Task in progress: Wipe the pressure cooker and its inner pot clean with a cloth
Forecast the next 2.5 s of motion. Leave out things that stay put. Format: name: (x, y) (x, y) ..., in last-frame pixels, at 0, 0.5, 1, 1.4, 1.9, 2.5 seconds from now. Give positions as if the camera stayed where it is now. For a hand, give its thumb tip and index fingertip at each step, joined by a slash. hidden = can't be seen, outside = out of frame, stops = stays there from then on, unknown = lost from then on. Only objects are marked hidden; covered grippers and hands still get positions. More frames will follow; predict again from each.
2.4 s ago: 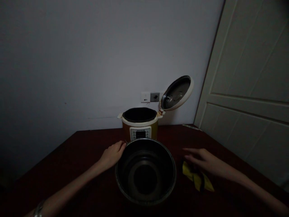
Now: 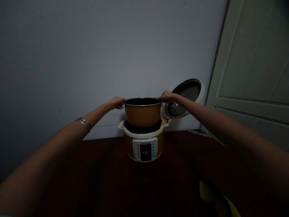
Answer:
orange inner pot with dark lining: (143, 112) (143, 116) (143, 119) (143, 120) (143, 122) (143, 123)
left hand: (127, 102)/(125, 102) (127, 107)/(125, 107) (127, 111)/(125, 113) (128, 116)/(124, 117) (128, 121)/(124, 123) (128, 121)/(125, 125)
right hand: (158, 101)/(161, 100) (158, 106)/(161, 105) (158, 111)/(161, 111) (160, 116)/(161, 116) (159, 119)/(160, 119) (158, 119)/(159, 119)

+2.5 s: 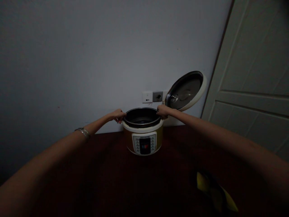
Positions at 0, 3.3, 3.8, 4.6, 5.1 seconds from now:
white hinged pressure cooker lid: (186, 92) hidden hidden (141, 114) (140, 116)
left hand: (127, 116)/(124, 120) (108, 90)/(112, 98) (110, 92)/(113, 100) (107, 98)/(111, 105) (109, 103)/(112, 108)

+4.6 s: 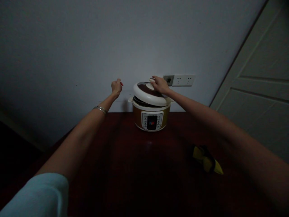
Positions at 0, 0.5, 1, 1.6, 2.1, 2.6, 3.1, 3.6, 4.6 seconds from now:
left hand: (119, 78)/(122, 85) (121, 82)/(123, 87) (122, 85)/(124, 90) (124, 87)/(126, 92) (138, 82)/(137, 85) (158, 86)/(152, 87) stops
right hand: (152, 82)/(152, 77) (149, 85)/(149, 81) (148, 88)/(148, 83) (147, 89)/(148, 84) (149, 85)/(152, 79) (183, 97)/(184, 95) (182, 124)/(184, 122) stops

